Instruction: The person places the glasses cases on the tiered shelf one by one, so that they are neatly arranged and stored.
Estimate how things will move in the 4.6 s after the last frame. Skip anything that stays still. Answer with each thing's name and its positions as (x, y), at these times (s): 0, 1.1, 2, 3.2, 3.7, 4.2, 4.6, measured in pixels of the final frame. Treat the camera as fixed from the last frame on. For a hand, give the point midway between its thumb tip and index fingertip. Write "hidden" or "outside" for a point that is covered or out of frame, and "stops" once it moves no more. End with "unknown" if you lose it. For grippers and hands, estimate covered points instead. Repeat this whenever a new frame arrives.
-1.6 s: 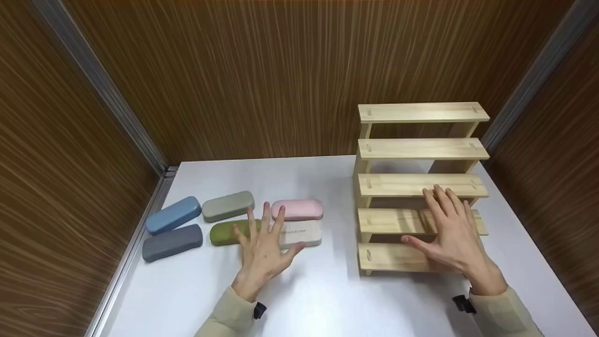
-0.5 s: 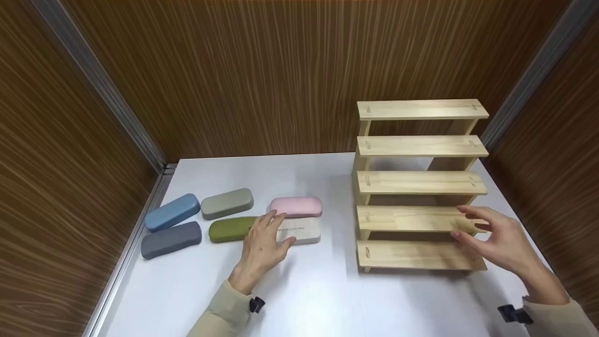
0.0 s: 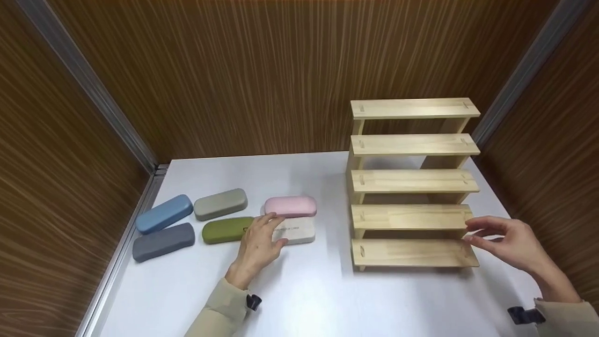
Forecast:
white glasses case: (289, 230) (289, 231) (289, 229) (298, 211) (303, 190) (316, 171) (329, 158)
left hand: (291, 226) (288, 231) (287, 231) (294, 213) (298, 193) (310, 175) (323, 163)
right hand: (473, 230) (470, 247) stops

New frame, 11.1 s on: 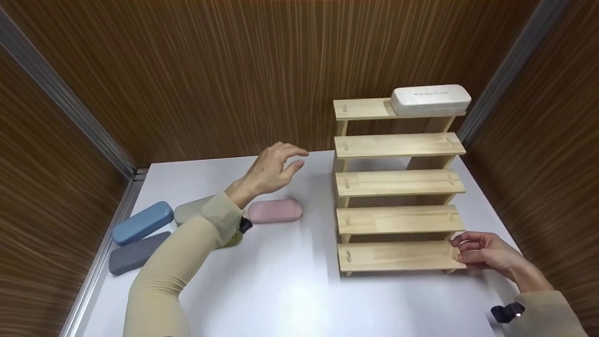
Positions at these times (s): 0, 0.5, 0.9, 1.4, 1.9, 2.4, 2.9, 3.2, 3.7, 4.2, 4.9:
pink glasses case: (275, 211) (275, 211) (275, 211) (275, 211) (276, 211) (276, 211) (276, 210) (276, 210) (275, 204) (272, 196) (274, 182)

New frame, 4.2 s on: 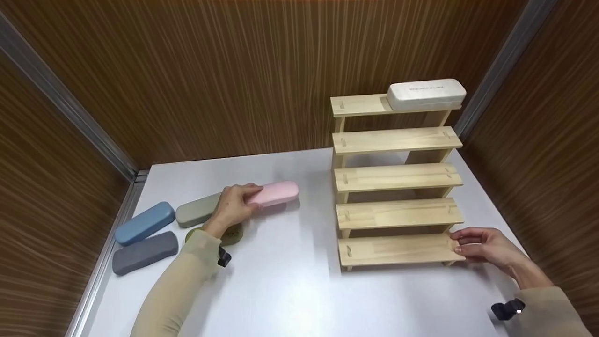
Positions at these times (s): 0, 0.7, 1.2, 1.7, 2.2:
pink glasses case: (272, 194) (274, 179) (274, 168) (279, 149) (290, 134)
left hand: (267, 194) (269, 180) (270, 167) (273, 149) (283, 135)

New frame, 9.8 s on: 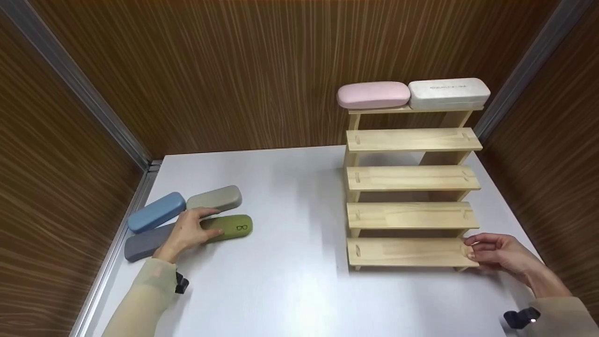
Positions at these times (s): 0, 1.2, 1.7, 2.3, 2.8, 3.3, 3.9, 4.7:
olive green glasses case: (225, 227) (225, 227) (226, 227) (233, 220) (242, 214) (251, 208) (262, 202) (282, 182)
left hand: (226, 219) (227, 227) (228, 226) (235, 219) (244, 213) (253, 207) (265, 199) (283, 181)

